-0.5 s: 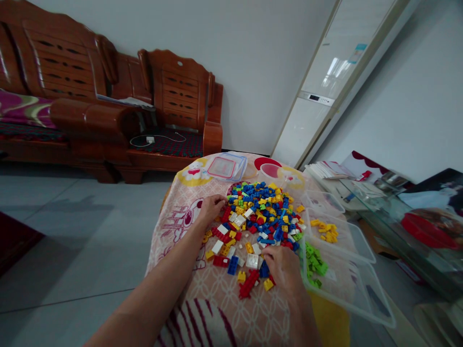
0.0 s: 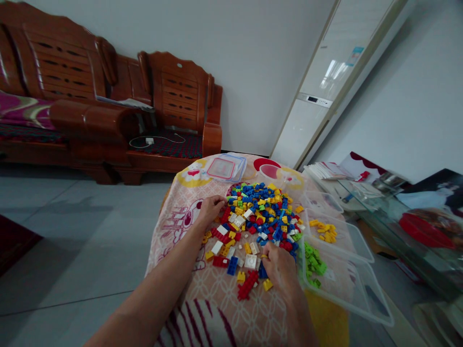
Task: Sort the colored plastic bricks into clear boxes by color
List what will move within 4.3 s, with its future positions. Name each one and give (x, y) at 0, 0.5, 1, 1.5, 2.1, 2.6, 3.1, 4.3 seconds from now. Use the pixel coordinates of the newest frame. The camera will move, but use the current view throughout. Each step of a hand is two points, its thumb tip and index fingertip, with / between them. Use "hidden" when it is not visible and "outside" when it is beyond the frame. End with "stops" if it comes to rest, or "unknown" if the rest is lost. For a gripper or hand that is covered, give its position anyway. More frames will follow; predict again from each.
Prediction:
small yellow brick: (264, 256) (322, 231) hidden hidden hidden hidden hidden hidden
yellow square brick: (268, 284) (268, 284) (268, 283) (275, 255) (324, 232) hidden hidden hidden
right hand: (267, 257)/(264, 257) (320, 235)/(321, 228) (269, 292)/(266, 286) (276, 258)/(272, 249) (319, 235)/(323, 225) (241, 283)/(240, 283) (246, 272)/(242, 276) (245, 248)/(239, 245)

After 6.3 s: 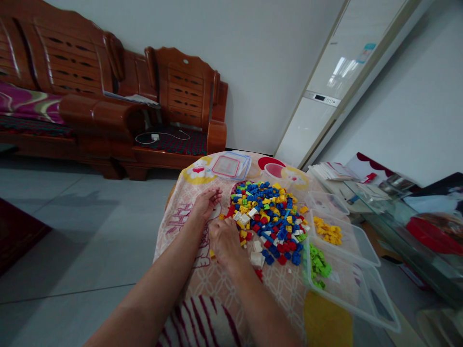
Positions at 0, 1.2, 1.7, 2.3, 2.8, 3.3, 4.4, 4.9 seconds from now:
right hand: (214, 232)/(212, 235) (252, 230)/(246, 227) (206, 243)/(202, 244) (287, 228)/(282, 225) (276, 228)/(272, 225) (208, 254)/(215, 249) (301, 230)/(302, 225) (231, 250)/(231, 248)

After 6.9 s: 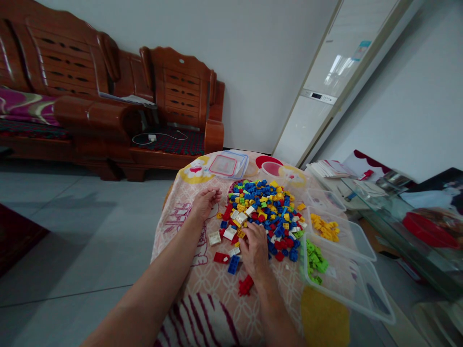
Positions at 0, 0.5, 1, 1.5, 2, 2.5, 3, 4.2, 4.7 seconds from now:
yellow brick: (242, 232) (275, 226) hidden hidden hidden hidden hidden hidden hidden
narrow yellow brick: (240, 242) (240, 242) (240, 242) (241, 242) (270, 231) hidden hidden hidden hidden
right hand: (244, 238)/(240, 230) (276, 230)/(275, 222) (264, 233)/(259, 228) (246, 245)/(240, 240) (274, 237)/(270, 232) (293, 224)/(290, 220) (243, 232)/(239, 233) (240, 225)/(233, 217) (252, 222)/(245, 223)

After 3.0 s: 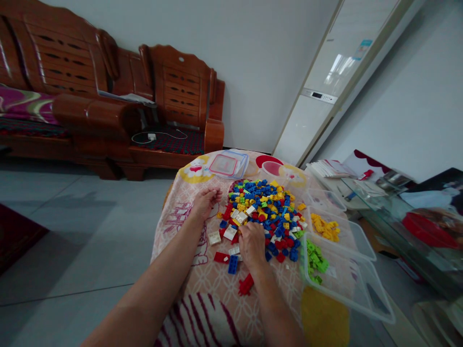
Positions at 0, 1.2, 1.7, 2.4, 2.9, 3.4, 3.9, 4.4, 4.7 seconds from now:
small yellow brick: hidden hidden hidden (248, 223) (264, 212) (307, 210) (316, 217) hidden hidden
right hand: (244, 232)/(239, 233) (240, 225)/(233, 217) (252, 222)/(245, 223) (249, 225)/(246, 226) (267, 214)/(265, 215) (312, 213)/(311, 211) (318, 224)/(313, 225) (279, 215)/(273, 214) (252, 230)/(250, 234)

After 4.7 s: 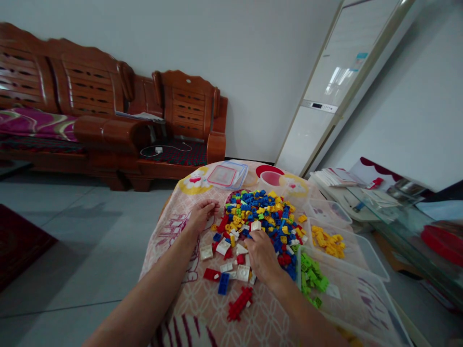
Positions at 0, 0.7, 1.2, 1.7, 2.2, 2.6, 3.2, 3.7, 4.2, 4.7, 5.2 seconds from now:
small yellow brick: hidden hidden hidden hidden (245, 271) (297, 231) hidden hidden hidden hidden hidden
right hand: (247, 244)/(245, 249) (277, 233)/(271, 234) (330, 226)/(326, 224) (254, 269)/(253, 277) (248, 278)/(247, 278) (299, 234)/(295, 233) (244, 244)/(239, 231) (239, 249)/(237, 251) (234, 254)/(232, 258) (275, 228)/(268, 232) (291, 222)/(285, 222)

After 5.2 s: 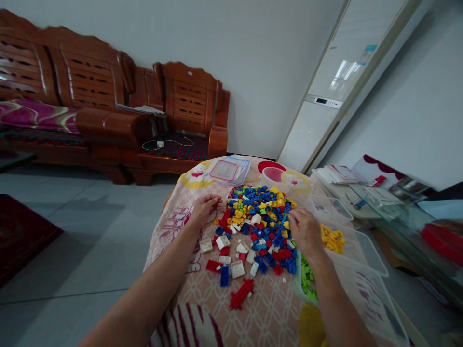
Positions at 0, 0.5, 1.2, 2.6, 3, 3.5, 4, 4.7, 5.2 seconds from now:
small yellow brick: hidden hidden hidden hidden hidden hidden (236, 227) (320, 208) hidden
right hand: (292, 217)/(287, 217) (236, 242)/(231, 235) (231, 242)/(236, 229) (275, 219)/(271, 215) (232, 241)/(234, 227) (229, 242)/(233, 226) (231, 239)/(233, 230) (315, 215)/(314, 218) (278, 237)/(274, 229)

